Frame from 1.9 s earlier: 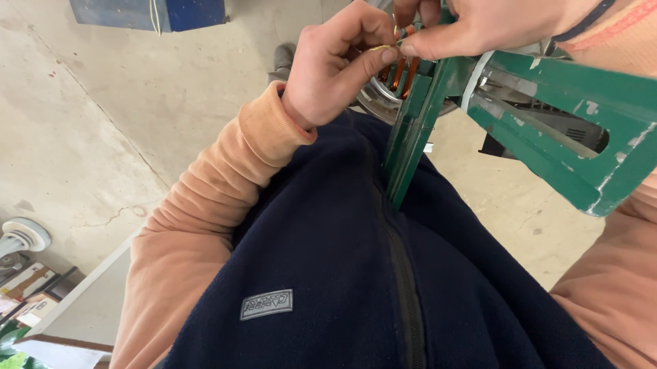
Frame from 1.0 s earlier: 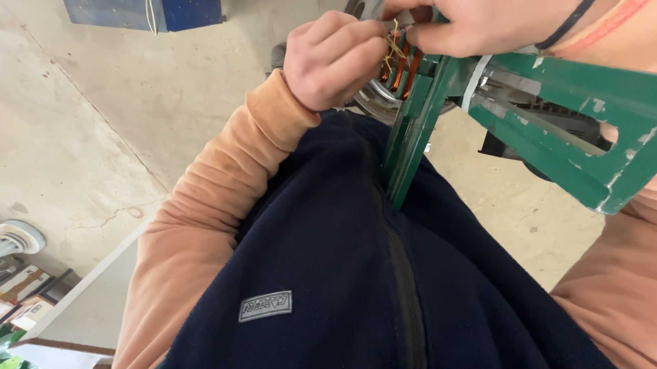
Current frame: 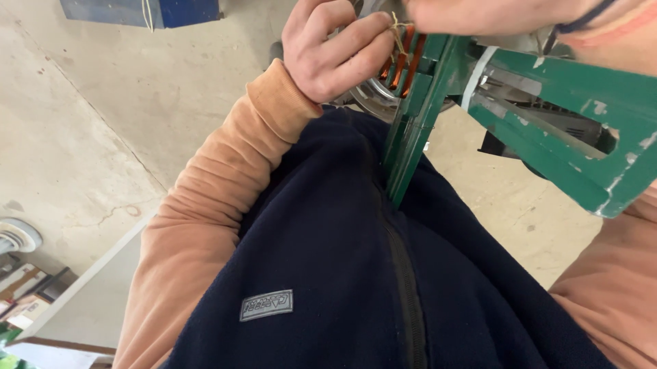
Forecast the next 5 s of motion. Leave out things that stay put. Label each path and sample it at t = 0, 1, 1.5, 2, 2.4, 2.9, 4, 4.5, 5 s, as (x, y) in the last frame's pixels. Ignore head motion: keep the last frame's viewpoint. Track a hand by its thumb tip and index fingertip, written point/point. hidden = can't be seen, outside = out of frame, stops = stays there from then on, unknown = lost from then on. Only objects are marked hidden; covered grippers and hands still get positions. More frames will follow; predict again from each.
long yellow string: hidden hidden hidden hidden hidden (433, 187) (442, 185) (439, 200) (474, 208)
knotted yellow string tie: (397, 35) outside stops
left hand: (372, 47)/(390, 31) (366, 95)/(385, 93) (390, 93)/(405, 89) (358, 163)/(347, 142) (405, 212)/(398, 194) (424, 206)/(412, 191) (437, 185)/(427, 174) (423, 184)/(415, 169) (442, 187)/(429, 176)
right hand: (405, 39)/(407, 35) (497, 34)/(496, 38) unknown

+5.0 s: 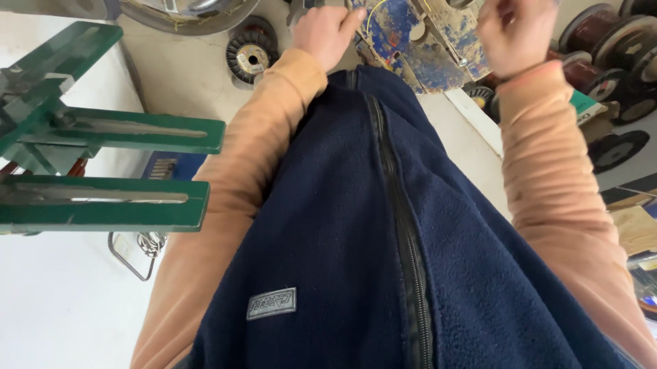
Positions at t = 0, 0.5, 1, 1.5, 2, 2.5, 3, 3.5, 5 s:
short yellow string piece: hidden (345, 78) (276, 90) (287, 82) (288, 78) (281, 72) (282, 82) (289, 101) (294, 123)
left hand: (362, 15)/(348, 27) (328, 84)/(323, 69) (280, 97)/(280, 93) (281, 87)/(276, 84) (275, 80)/(279, 82) (269, 77)/(281, 80) (277, 86)/(273, 79) (277, 106)/(273, 101) (297, 124)/(302, 115)
right hand: (485, 20)/(479, 17) (336, 78)/(341, 75) (294, 74)/(295, 93) (291, 81)/(298, 80) (291, 68)/(299, 87) (299, 77)/(297, 59) (289, 86)/(295, 79) (299, 94)/(303, 87) (335, 56)/(336, 53)

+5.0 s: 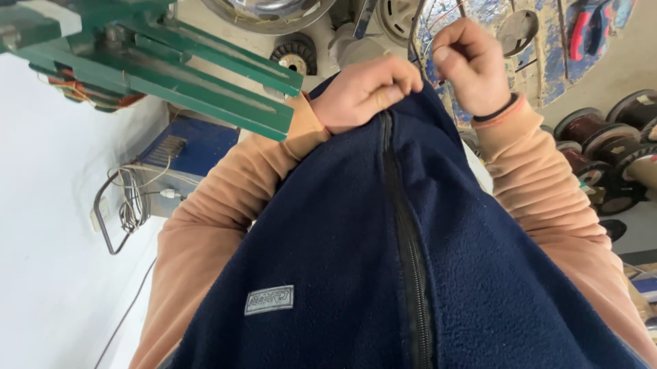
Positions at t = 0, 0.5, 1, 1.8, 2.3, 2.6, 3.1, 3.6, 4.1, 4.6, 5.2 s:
short yellow string piece: (395, 92) (408, 72) (402, 54) (399, 73) (396, 82) (430, 63) (379, 84) (378, 84) (408, 46) (400, 62) (380, 68)
long yellow string: (469, 30) (469, 30) (469, 30) (469, 30) (469, 30) (469, 30) (469, 30) (485, 53) (456, 16) stops
left hand: (399, 93)/(406, 87) (387, 60)/(388, 60) (390, 61)/(400, 51) (391, 79)/(394, 76) (389, 79)/(390, 75) (431, 74)/(439, 37) (387, 67)/(380, 76) (387, 63)/(381, 67) (379, 40)/(404, 45) (363, 44)/(379, 48) (366, 50)/(377, 60)
right hand: (441, 51)/(439, 50) (433, 75)/(427, 63) (386, 82)/(414, 48) (434, 29)/(436, 36) outside/(551, 3) (457, 52)/(462, 51) (499, 54)/(500, 59) (502, 70)/(502, 61) (418, 81)/(433, 35) (423, 69)/(430, 69) (387, 79)/(387, 75)

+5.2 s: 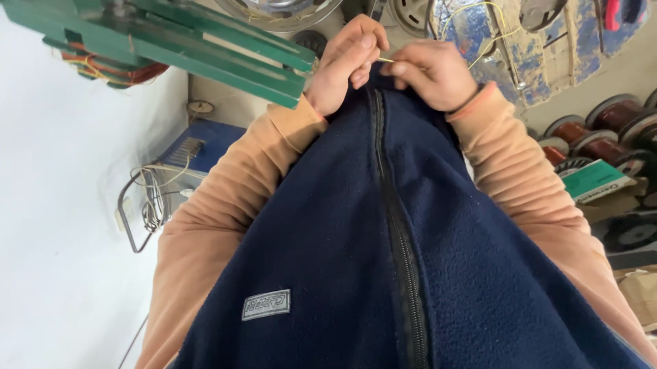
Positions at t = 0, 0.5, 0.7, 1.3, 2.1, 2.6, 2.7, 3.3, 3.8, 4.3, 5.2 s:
short yellow string piece: (385, 59) (364, 72) (355, 77) (335, 90) (341, 85) (339, 84) (338, 84) (336, 73) (355, 80) (350, 86) (297, 95)
thin copper wire piece: hidden hidden hidden hidden hidden hidden outside outside (377, 9) (383, 7) (367, 1)
left hand: (371, 40)/(382, 50) (313, 93)/(308, 75) (312, 90)/(309, 54) (330, 93)/(325, 93) (332, 97)/(330, 95) (331, 94)/(329, 89) (330, 94)/(328, 89) (331, 83)/(326, 73) (346, 63)/(352, 67) (344, 64)/(339, 84) (285, 90)/(286, 94)
right hand: (393, 70)/(392, 67) (370, 80)/(379, 76) (325, 99)/(331, 90) (344, 91)/(352, 86) outside outside outside outside (389, 3)/(386, 6) (390, 5)/(394, 11) (399, 9)/(402, 5)

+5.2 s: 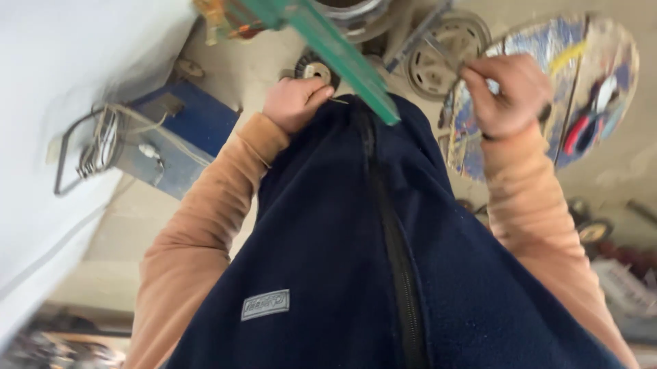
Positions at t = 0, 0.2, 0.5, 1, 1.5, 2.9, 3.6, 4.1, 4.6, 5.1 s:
short yellow string piece: (338, 100) (289, 110) (193, 105) (184, 105) (187, 109) (199, 98) hidden hidden (202, 95) (204, 97)
thin copper wire piece: (447, 53) (430, 73) (287, 82) (235, 114) (245, 115) (229, 92) (232, 101) (228, 103) (226, 107) (233, 111)
left hand: (330, 92)/(327, 96) (281, 107)/(276, 109) (170, 105)/(167, 103) (175, 93)/(161, 99) (179, 95)/(155, 99) (209, 102)/(183, 100) (212, 100)/(183, 97) (210, 100)/(194, 84) (204, 100)/(190, 91) (205, 101)/(192, 96)
right hand: (468, 71)/(473, 70) (442, 70)/(460, 69) (308, 95)/(341, 85) (252, 118)/(263, 120) (259, 124)/(270, 127) (258, 118)/(239, 125) (268, 125)/(245, 137) (261, 127)/(241, 140) (265, 124)/(244, 136) (265, 125)/(258, 130)

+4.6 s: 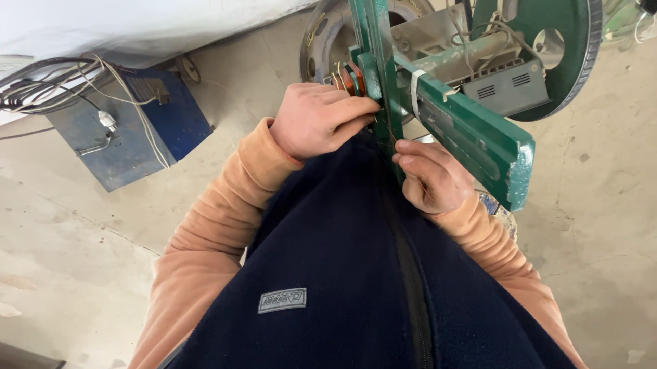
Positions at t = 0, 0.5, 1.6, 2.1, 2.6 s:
short yellow string piece: (374, 115) (373, 116) (340, 81) (323, 77) (311, 107)
left hand: (368, 118)/(371, 109) (367, 119)/(367, 112) (337, 83)/(328, 70) (318, 76)/(311, 72) (304, 103)/(309, 97)
right hand: (406, 154)/(408, 157) (412, 155)/(417, 157) (488, 224)/(484, 222) (555, 187)/(549, 188) (323, 131)/(321, 110)

